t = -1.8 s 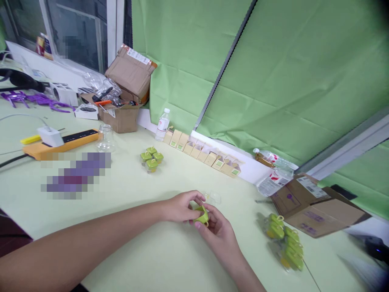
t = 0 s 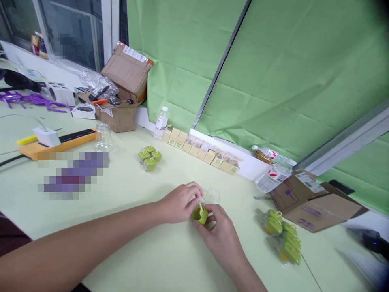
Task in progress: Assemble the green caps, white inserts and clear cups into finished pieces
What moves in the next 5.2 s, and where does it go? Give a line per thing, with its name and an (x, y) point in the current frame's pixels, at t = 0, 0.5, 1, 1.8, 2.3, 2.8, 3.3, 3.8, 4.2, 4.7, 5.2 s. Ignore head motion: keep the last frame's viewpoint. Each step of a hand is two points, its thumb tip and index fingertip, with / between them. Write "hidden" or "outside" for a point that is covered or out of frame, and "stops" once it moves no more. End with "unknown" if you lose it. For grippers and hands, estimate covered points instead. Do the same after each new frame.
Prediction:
green cap: (200, 215) (200, 207) (190, 200) stops
small yellow stick with ring: (201, 207) (196, 190) (192, 188) (185, 182) (197, 194) (196, 197) (196, 198) (194, 193) (193, 190) (195, 210) (194, 207)
left hand: (199, 199)/(200, 202) (196, 185)/(193, 188) (197, 183)/(194, 185) (196, 186)/(191, 182) (198, 200)/(200, 191) (199, 204)/(200, 193) (198, 203)/(200, 194) (197, 199)/(199, 192) (195, 196)/(196, 186) (197, 217)/(200, 208) (196, 214)/(200, 207)
right hand: (200, 221)/(201, 211) (202, 216)/(204, 204) (202, 218)/(202, 207) (209, 215)/(209, 204) (209, 215)/(208, 203) (209, 215)/(208, 203) (209, 214)/(208, 204) (210, 212)/(211, 198) (209, 212)/(210, 200) (211, 214)/(209, 201) (213, 217)/(209, 200)

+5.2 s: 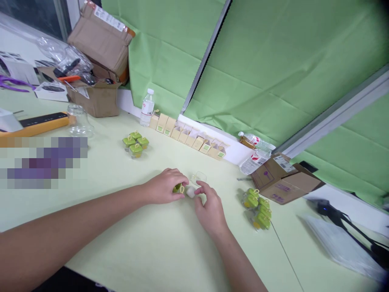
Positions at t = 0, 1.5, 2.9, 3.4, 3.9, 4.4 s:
small yellow stick with ring: (182, 189) (181, 191) (196, 187) (208, 187) (218, 187) (224, 188)
white insert: (191, 191) (199, 187) hidden (194, 189) (209, 183) (213, 184)
left hand: (184, 195)/(187, 189) (183, 196)/(187, 190) (190, 201)/(196, 178) (182, 197)/(188, 181) (188, 191)/(193, 176) (201, 186)/(209, 173)
right hand: (200, 197)/(196, 183) (207, 197)/(195, 183) (197, 188)/(197, 187) (211, 186)/(208, 194) (206, 184)/(213, 189) (211, 184)/(219, 190)

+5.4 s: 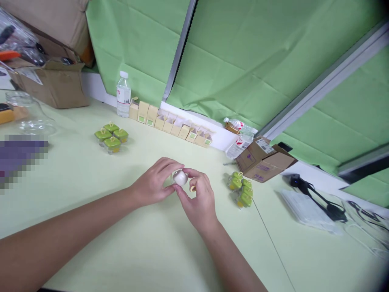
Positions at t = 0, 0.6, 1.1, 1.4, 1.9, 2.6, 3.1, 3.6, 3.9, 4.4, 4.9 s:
small yellow stick with ring: (193, 188) (194, 185) (196, 181) (197, 179) (199, 178) (191, 182) (204, 183) (189, 189) (190, 187) (198, 178) (188, 181)
white insert: (181, 178) (178, 176) (180, 177) (182, 177) (179, 177) (177, 190) (187, 177) (177, 179) (176, 178) (178, 177) (177, 186)
left hand: (179, 183)/(185, 169) (175, 182)/(184, 169) (175, 183)/(187, 171) (174, 184)/(190, 171) (176, 183)/(187, 165) (175, 182)/(192, 182) (169, 177)/(182, 163) (173, 185)/(185, 170) (171, 184)/(185, 170) (169, 179)/(186, 174) (172, 177)/(186, 177)
right hand: (179, 185)/(189, 191) (181, 186)/(190, 187) (176, 188)/(188, 181) (177, 185)/(190, 181) (181, 184)/(195, 183) (184, 188)/(189, 186) (184, 184)/(199, 187) (181, 189)/(186, 192) (181, 189)/(187, 191) (184, 180)/(193, 183) (184, 185)/(187, 186)

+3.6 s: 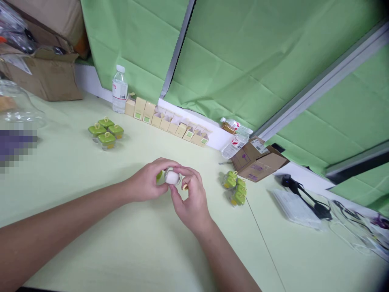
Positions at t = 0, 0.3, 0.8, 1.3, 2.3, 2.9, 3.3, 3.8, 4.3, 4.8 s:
green cap: (159, 175) (159, 175) (159, 175) (159, 175) (159, 175) (154, 164) (158, 164) (161, 169) (163, 170) (164, 182)
small yellow stick with ring: (185, 187) (185, 185) (194, 176) (184, 179) (193, 172) (190, 175) (188, 177) (187, 176) (181, 175) (171, 182)
white insert: (173, 177) (171, 176) (173, 175) (172, 184) (185, 171) (181, 173) stops
clear plastic cup: (171, 176) (171, 176) (173, 174) (172, 174) (170, 170) (166, 169) stops
left hand: (168, 183)/(181, 167) (167, 182)/(181, 168) (165, 177)/(182, 172) (168, 175)/(182, 175) (169, 176)/(170, 161) (162, 168)/(163, 155) (166, 171)/(169, 159) (166, 175)/(176, 164) (168, 177)/(177, 166) (170, 191)/(178, 181)
right hand: (176, 187)/(181, 189) (176, 186)/(183, 189) (180, 178)/(189, 180) (180, 182)/(183, 183) (183, 174)/(189, 173) (197, 169)/(194, 180) (183, 173)/(182, 181) (183, 175)/(183, 172) (180, 179)/(180, 174) (176, 185)/(170, 186)

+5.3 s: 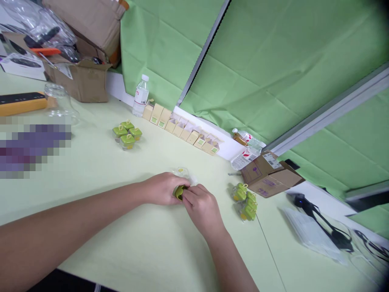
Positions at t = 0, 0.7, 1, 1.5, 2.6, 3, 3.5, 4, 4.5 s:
green cap: (180, 192) (186, 185) (186, 185) (190, 185) (181, 180) (172, 158) (166, 165) (168, 157) (168, 157)
small yellow stick with ring: (185, 187) (184, 185) (184, 186) (188, 186) (174, 174) (167, 159) (164, 157) (161, 156) (161, 156)
left hand: (182, 200)/(185, 195) (187, 193)/(195, 182) (186, 196)/(196, 179) (180, 185)/(190, 182) (171, 176)/(171, 179) (166, 160)/(162, 163) (161, 160)/(158, 167) (184, 183)/(183, 175) (184, 184)/(191, 174)
right hand: (187, 193)/(184, 201) (188, 185)/(187, 179) (188, 187)/(186, 181) (192, 185)/(189, 180) (187, 186)/(188, 179) (195, 182)/(195, 178) (193, 185)/(193, 176) (195, 183)/(198, 172) (192, 189)/(188, 174)

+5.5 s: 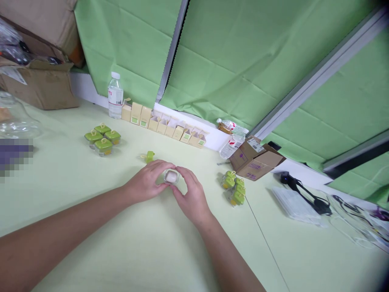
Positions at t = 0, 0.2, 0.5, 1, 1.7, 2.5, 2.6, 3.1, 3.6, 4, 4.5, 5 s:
white insert: (171, 176) (172, 176) (172, 176) (174, 181) (176, 188) (179, 176) (177, 178) (173, 182) (172, 185) (168, 179) (171, 184) (169, 180)
clear plastic cup: (171, 176) (172, 176) (172, 176) (174, 177) (177, 178) (165, 172) (165, 174) (169, 181) (172, 185) (169, 181) (171, 186) (170, 181)
left hand: (169, 181)/(175, 169) (169, 181)/(175, 169) (169, 180)/(176, 168) (169, 182)/(180, 186) (166, 182)/(186, 184) (165, 177)/(169, 165) (168, 180)/(168, 168) (175, 187)/(175, 175) (177, 191)/(176, 175) (173, 185)/(174, 172) (172, 186)/(179, 178) (172, 186)/(174, 173)
right hand: (175, 186)/(174, 168) (176, 185)/(175, 168) (176, 185)/(175, 168) (185, 173)/(172, 177) (181, 175)/(173, 179) (176, 181)/(182, 171) (174, 184)/(179, 173) (169, 188)/(174, 180) (162, 195)/(178, 174) (172, 190)/(173, 178) (174, 190)/(170, 180) (172, 190)/(177, 178)

